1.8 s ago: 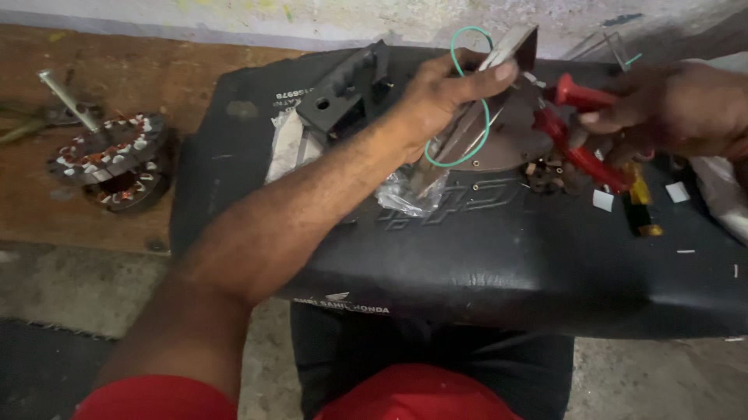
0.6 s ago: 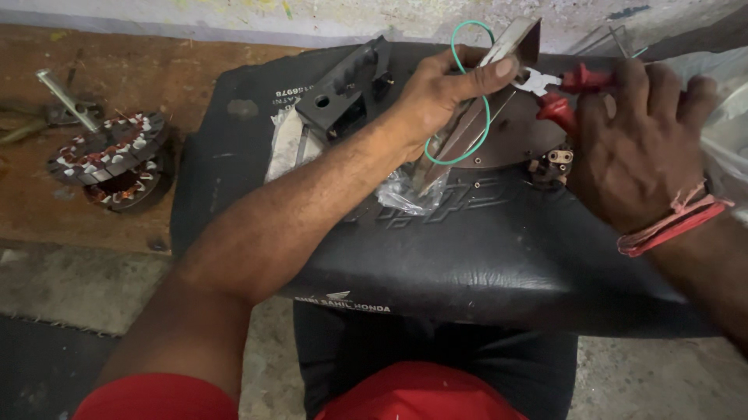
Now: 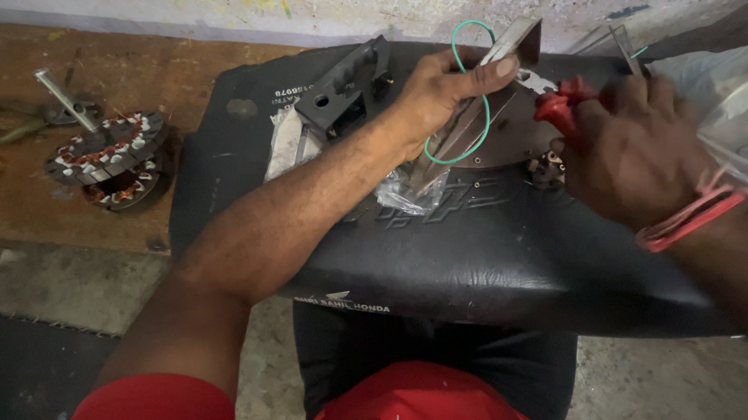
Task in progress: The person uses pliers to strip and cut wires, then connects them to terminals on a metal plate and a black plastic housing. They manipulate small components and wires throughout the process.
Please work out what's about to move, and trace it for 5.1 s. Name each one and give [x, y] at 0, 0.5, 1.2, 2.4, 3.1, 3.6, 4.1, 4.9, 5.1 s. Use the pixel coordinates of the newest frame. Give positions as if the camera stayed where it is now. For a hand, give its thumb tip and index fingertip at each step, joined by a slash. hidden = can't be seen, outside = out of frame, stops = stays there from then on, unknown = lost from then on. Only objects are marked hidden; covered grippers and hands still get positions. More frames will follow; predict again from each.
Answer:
red-handled pliers: [563, 102] [565, 104] [564, 75] stops
left hand: [500, 75]/[499, 73] [497, 64]/[498, 65] [489, 59]/[489, 58] [486, 58]/[489, 64] [485, 54]/[489, 72] [487, 56]/[493, 73] [485, 60]/[484, 66] [488, 52]/[495, 72] [487, 58]/[489, 68]
right hand: [562, 149]/[580, 106] [591, 155]/[603, 143] [602, 114]/[632, 86] [597, 120]/[627, 86] [598, 114]/[628, 83] [604, 115]/[632, 85] [599, 112]/[631, 99] [610, 120]/[636, 92] [608, 118]/[633, 89]

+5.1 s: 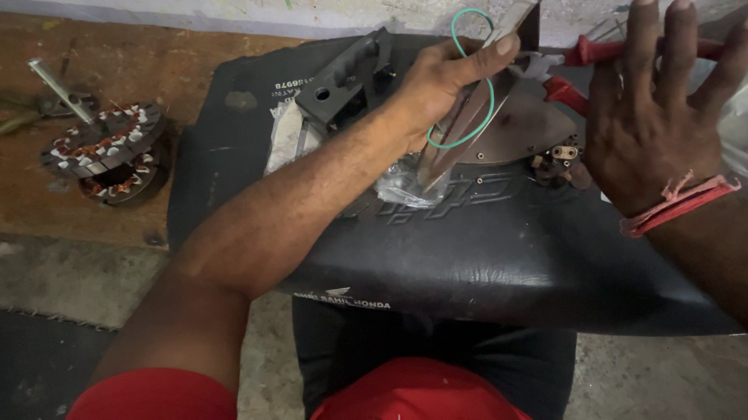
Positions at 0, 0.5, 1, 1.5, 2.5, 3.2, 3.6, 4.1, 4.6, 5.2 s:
red-handled pliers: [574, 71] [573, 69] [571, 70] [572, 69] [569, 94] [574, 80] [571, 85] [568, 92] [573, 89] [566, 94]
left hand: [496, 51]/[494, 61] [495, 50]/[495, 60] [495, 49]/[492, 60] [496, 48]/[492, 63] [500, 55]/[499, 66] [503, 55]/[499, 54] [509, 60]/[504, 60] [507, 69]/[497, 54] [510, 68]/[493, 54] [511, 66]/[510, 63]
right hand: [615, 114]/[641, 85] [619, 107]/[647, 76] [612, 107]/[643, 87] [616, 107]/[647, 79] [566, 116]/[576, 131] [592, 145]/[600, 95] [595, 134]/[588, 95] [592, 142]/[593, 98] [594, 144]/[602, 107] [565, 136]/[581, 88]

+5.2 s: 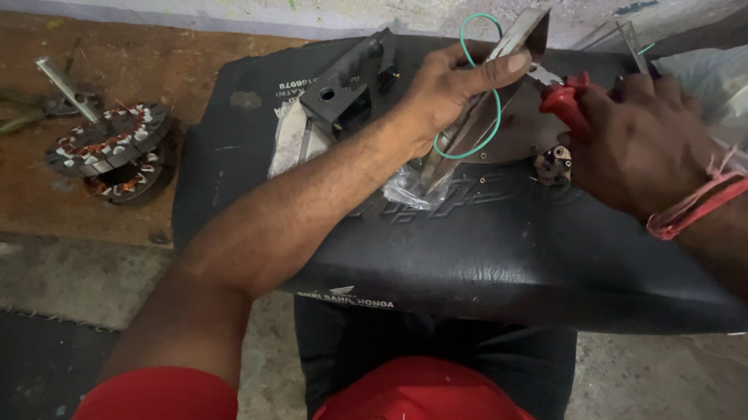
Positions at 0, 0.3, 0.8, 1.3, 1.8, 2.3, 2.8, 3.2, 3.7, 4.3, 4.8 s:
red-handled pliers: [568, 97] [572, 101] [594, 81] [574, 82] [574, 83] [575, 91] [563, 101] [562, 96] [577, 77] [573, 82] [571, 90]
right hand: [567, 138]/[583, 91] [575, 135]/[600, 143] [604, 129]/[620, 89] [610, 120]/[634, 100] [608, 123]/[627, 108] [582, 121]/[611, 111] [579, 141]/[583, 127] [560, 135]/[574, 122] [594, 123]/[626, 91] [588, 119]/[609, 101] [580, 139]/[595, 106]

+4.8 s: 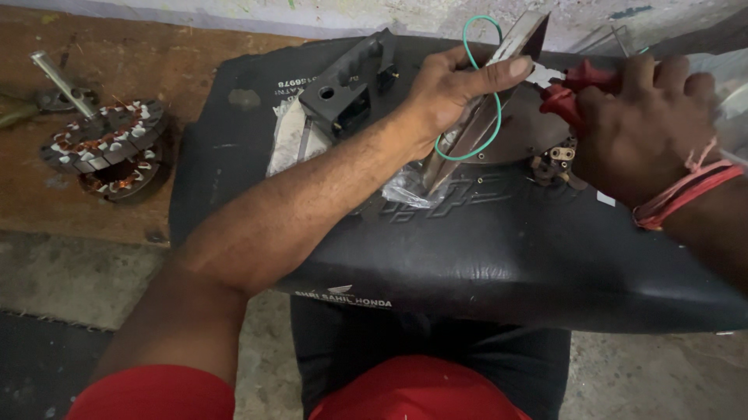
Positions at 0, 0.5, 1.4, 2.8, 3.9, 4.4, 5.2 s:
red-handled pliers: [572, 90] [567, 94] [566, 94] [564, 96] [625, 109] [686, 106] [686, 106]
metal iron soleplate: [485, 103] [484, 102] [484, 103] [484, 104] [489, 68] [513, 47] [521, 21]
green wire loop: [496, 93] [493, 93] [491, 95] [492, 98] [480, 95] [548, 90] [494, 60]
left hand: [513, 75]/[509, 72] [512, 72]/[504, 68] [511, 75]/[502, 72] [513, 80]/[505, 72] [513, 81]/outside [519, 126]/outside [502, 73]/[496, 45]
right hand: [581, 139]/[595, 107] [578, 168]/[592, 113] [577, 133]/[591, 132] [567, 139]/[598, 127] [625, 120]/[672, 119] [600, 19]/[529, 7] [604, 16]/outside

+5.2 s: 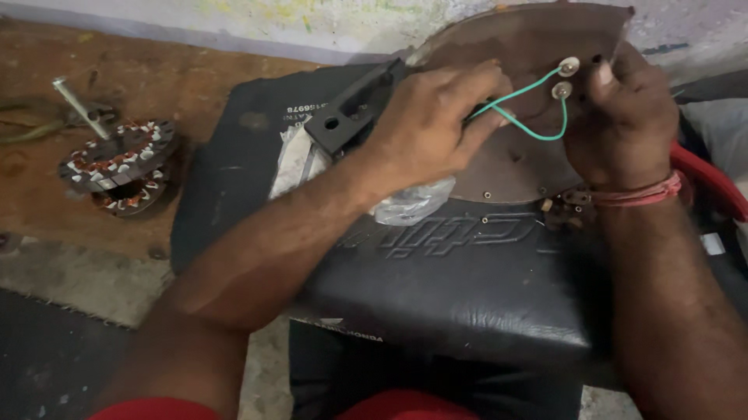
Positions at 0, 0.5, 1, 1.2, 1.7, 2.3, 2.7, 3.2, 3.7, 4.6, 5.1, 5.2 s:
metal iron soleplate: [526, 68] [518, 85] [506, 117] [490, 136] [499, 165] [468, 145] [464, 141] [470, 141] stops
green wire loop: [497, 105] [493, 64] [518, 49] [541, 53] [615, 94] [592, 110] [632, 85] [597, 60] [570, 58] [638, 43] [631, 70] [640, 62]
left hand: [504, 119]/[499, 90] [460, 61]/[462, 42] [465, 8]/[473, 21] [533, 21]/[530, 27] [557, 92]/[577, 65] [548, 166]/[524, 114] [539, 150]/[525, 127] [532, 140]/[517, 140] [541, 138]/[530, 125] [537, 134]/[528, 127] [540, 137]/[527, 127] [551, 133]/[539, 111]
right hand: [611, 70]/[573, 34] [602, 69]/[570, 58] [580, 83]/[567, 86] [564, 112]/[564, 109] [529, 127]/[523, 91] [530, 116]/[539, 117] [560, 107]/[563, 102] [563, 66]/[556, 65] [544, 109]/[548, 117] [610, 52]/[607, 68] [661, 31]/[629, 63] [657, 35]/[630, 65]

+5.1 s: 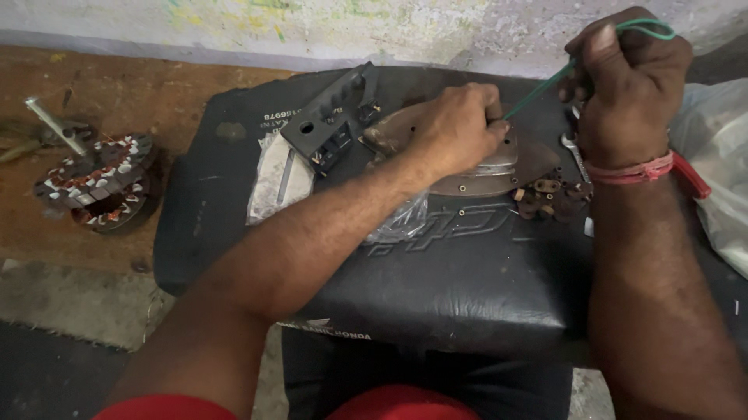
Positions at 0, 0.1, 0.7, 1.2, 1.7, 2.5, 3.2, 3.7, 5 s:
red-handled pliers: [680, 169] [680, 169] [603, 145] [605, 142] [590, 114] [562, 111] [559, 118] [560, 118] [562, 125]
green wire loop: [579, 61] [586, 53] [503, 43] [494, 70] [510, 59] [510, 57] [520, 59] [518, 54] [553, 84]
left hand: [507, 129]/[494, 121] [516, 125]/[504, 105] [513, 100]/[514, 93] [507, 82]/[513, 79] [511, 74]/[513, 83] [510, 86]/[517, 83] [514, 86]/[518, 86] [513, 85]/[518, 87] [537, 106]/[541, 79]
right hand: [600, 23]/[576, 54] [597, 27]/[577, 56] [592, 139]/[639, 131] [613, 173]/[632, 141] [561, 156]/[577, 132] [549, 155]/[562, 122] [545, 153]/[568, 148] [546, 152]/[566, 142] [540, 155]/[557, 128]

